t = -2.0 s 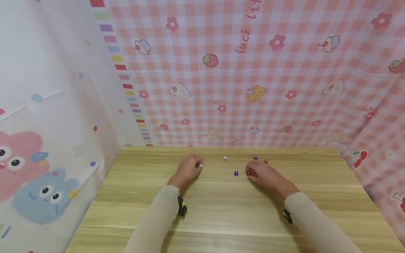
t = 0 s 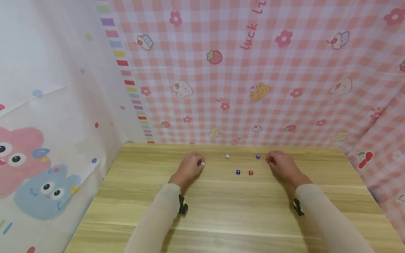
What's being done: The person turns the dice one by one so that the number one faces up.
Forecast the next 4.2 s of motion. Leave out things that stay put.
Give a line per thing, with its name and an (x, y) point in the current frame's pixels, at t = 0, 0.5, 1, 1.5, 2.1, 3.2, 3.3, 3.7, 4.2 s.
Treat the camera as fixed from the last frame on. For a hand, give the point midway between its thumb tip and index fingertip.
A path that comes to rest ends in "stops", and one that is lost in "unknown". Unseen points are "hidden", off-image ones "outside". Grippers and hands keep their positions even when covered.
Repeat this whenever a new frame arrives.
red die: (269, 160) (270, 161) (271, 161) (271, 162) (271, 162) (269, 165) (267, 165) (263, 170) (261, 173)
right hand: (264, 160) (265, 160) (266, 161) (265, 162) (264, 161) (263, 164) (262, 166) (258, 170) (257, 172)

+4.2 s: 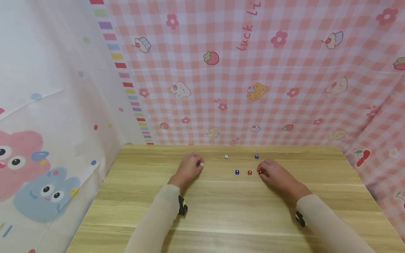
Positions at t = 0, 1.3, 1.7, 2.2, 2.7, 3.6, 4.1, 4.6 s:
right hand: (255, 171) (256, 156) stops

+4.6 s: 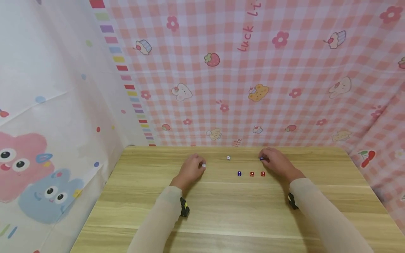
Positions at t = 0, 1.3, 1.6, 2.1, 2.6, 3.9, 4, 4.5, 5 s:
blue die: (261, 159) (263, 159) (263, 159) (262, 159) (262, 160) (266, 162) (267, 164) (271, 171) (272, 174)
right hand: (257, 158) (256, 159) (256, 158) (258, 159) (258, 159) (259, 162) (261, 163) (265, 171) (266, 173)

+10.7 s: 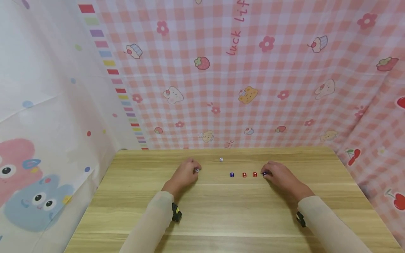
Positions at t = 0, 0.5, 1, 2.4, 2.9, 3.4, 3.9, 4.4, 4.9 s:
white die: (197, 170) (197, 170) (197, 170) (196, 171) (196, 170) (197, 171) (196, 171) (198, 172) (208, 172)
left hand: (198, 169) (198, 169) (198, 169) (197, 170) (197, 170) (197, 170) (198, 170) (198, 171) (208, 172)

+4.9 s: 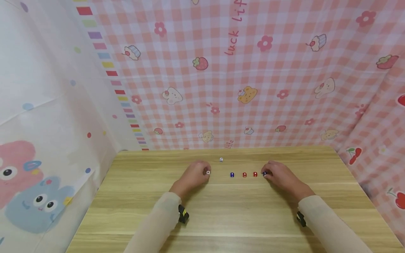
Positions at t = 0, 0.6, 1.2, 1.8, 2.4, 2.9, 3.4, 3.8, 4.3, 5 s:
white die: (208, 172) (219, 174) stops
left hand: (208, 172) (219, 174) (221, 174) (221, 172) (217, 161) (219, 158) stops

